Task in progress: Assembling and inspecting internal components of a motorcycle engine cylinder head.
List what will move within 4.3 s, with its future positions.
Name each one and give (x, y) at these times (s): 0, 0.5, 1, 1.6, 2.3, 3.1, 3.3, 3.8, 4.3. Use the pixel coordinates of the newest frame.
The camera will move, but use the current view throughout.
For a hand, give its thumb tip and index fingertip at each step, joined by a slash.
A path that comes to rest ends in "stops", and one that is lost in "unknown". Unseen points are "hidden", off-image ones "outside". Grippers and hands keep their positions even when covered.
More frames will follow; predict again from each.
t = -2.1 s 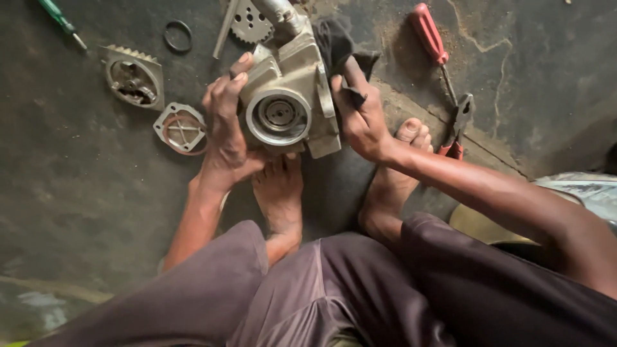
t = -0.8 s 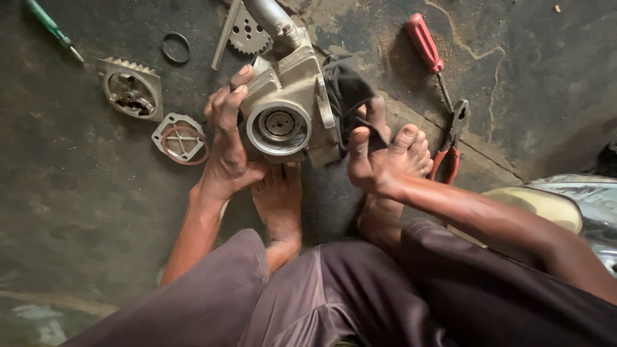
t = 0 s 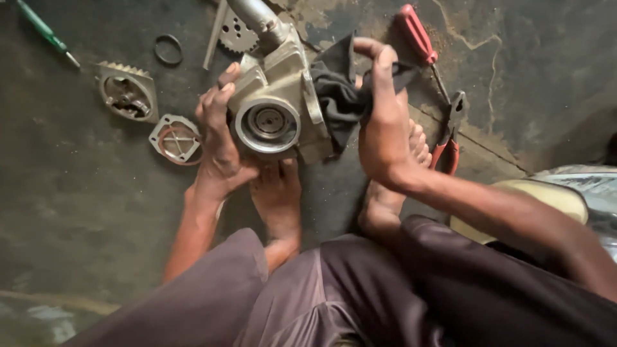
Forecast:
metal cylinder head with curved intake pipe: (278, 99) (278, 97) (274, 100) (274, 103) (263, 118) (132, 92) stops
dark cleaning rag: (340, 92) (333, 92) (331, 73) (344, 115) (334, 86) (282, 200) (247, 169) (262, 139) (149, 146)
left hand: (275, 144)/(230, 86) (280, 144)/(229, 91) (276, 146)/(232, 87) (284, 147)/(231, 90) (289, 153)/(232, 96) (243, 174)/(161, 105) (213, 184)/(212, 152) (252, 173)/(251, 149) (153, 169)/(166, 183)
right hand: (388, 62)/(356, 54) (344, 127)/(346, 74) (354, 111)/(346, 50) (360, 140)/(343, 99) (355, 124)/(341, 62) (324, 180)/(273, 147) (291, 92)/(236, 106) (221, 177)/(222, 70) (239, 40)/outside

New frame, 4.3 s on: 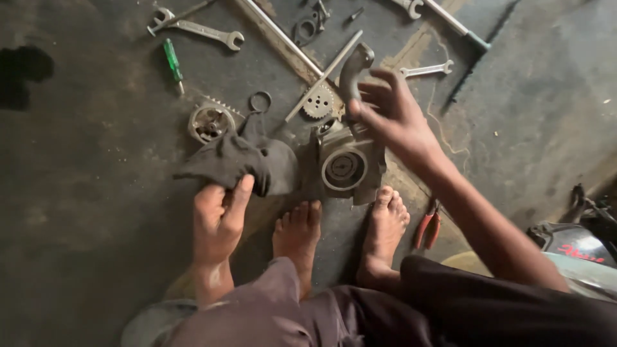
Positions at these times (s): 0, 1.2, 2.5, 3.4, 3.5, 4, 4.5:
metal cylinder head with curved intake pipe: (348, 156) (404, 155) (401, 150) (404, 151) (403, 149) (387, 149) (398, 145)
dark cleaning rag: (246, 162) (323, 159) (354, 144) (363, 129) (364, 123) (327, 164) (355, 153)
left hand: (247, 180)/(244, 195) (333, 192)/(340, 185) (360, 194)/(367, 170) (362, 179)/(370, 149) (358, 173)/(357, 145) (354, 197)/(354, 183) (368, 201)/(363, 184)
right hand: (352, 110)/(375, 67) (457, 103)/(447, 85) (445, 95)/(438, 91) (441, 90)/(438, 83) (443, 90)/(440, 83) (445, 90)/(442, 85) (446, 92)/(444, 91)

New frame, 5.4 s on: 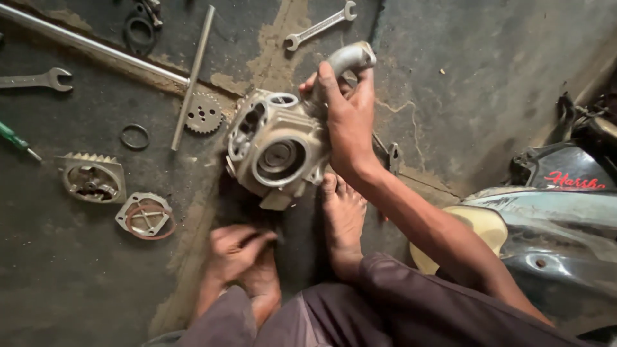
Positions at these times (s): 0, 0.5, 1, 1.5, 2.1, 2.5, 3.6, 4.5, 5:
metal cylinder head with curved intake pipe: (278, 147) (260, 167) (256, 188) (243, 187) (239, 207) (241, 214) (252, 198) (239, 197) (229, 195)
left hand: (283, 233)/(274, 224) (234, 222)/(234, 203) (228, 232)/(226, 208) (206, 203)/(200, 189) (203, 196)/(181, 193) (214, 201)/(189, 202) (224, 171)/(218, 182) (201, 174)/(192, 167) (248, 214)/(178, 161)
right hand: (323, 70)/(334, 64) (293, 128)/(330, 88) (320, 196)/(326, 149) (328, 212)/(311, 182) (318, 271)/(302, 220) (310, 282)/(298, 233) (330, 244)/(301, 199) (297, 281)/(290, 227) (336, 294)/(290, 224)

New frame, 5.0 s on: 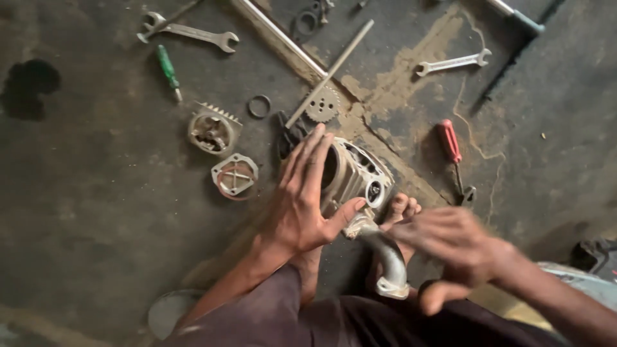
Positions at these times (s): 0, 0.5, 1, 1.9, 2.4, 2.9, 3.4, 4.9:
metal cylinder head with curved intake pipe: (352, 178) (355, 183) (359, 188) (361, 191) (364, 191) (360, 185) stops
green-handled screwdriver: (169, 70) (169, 70) (344, 88) (411, 190) (418, 199) (408, 190) (398, 193) (407, 190)
left hand: (360, 201)/(322, 133) (361, 209)/(329, 142) (361, 215)/(333, 151) (360, 218)/(336, 159) (364, 223)/(343, 168) (362, 209)/(338, 151) stops
right hand: (422, 304)/(398, 225) (215, 106)/(176, 101) (345, 98)/(333, 67) (400, 200)/(400, 188) (403, 206)/(402, 196) (394, 198)/(395, 188) (383, 202)/(384, 192) (391, 193)/(395, 184)

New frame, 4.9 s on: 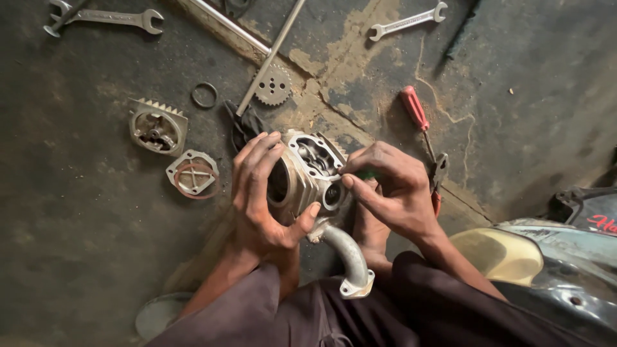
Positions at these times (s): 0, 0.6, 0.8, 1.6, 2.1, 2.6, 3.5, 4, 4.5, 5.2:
right hand: (347, 180)/(350, 170) (346, 181)/(346, 170) (339, 185)/(339, 172) (343, 180)/(342, 171) (337, 186)/(339, 176) (338, 183)/(340, 174) (344, 182)/(347, 174) (344, 182)/(346, 174) (343, 181)/(343, 166) (337, 185)/(341, 168)

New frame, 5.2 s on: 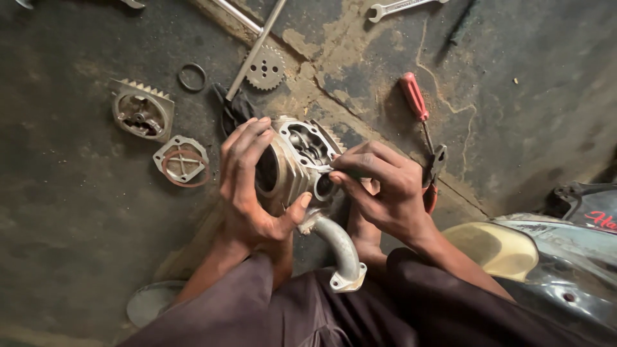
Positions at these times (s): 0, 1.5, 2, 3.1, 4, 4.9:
green-handled screwdriver: (355, 172) (372, 167) (357, 206) (342, 172) (365, 194) (354, 206)
right hand: (333, 178)/(337, 160) (360, 171)/(359, 151) (373, 220)/(382, 170) (330, 177)/(338, 164) (355, 201)/(344, 187) (344, 213)/(346, 195)

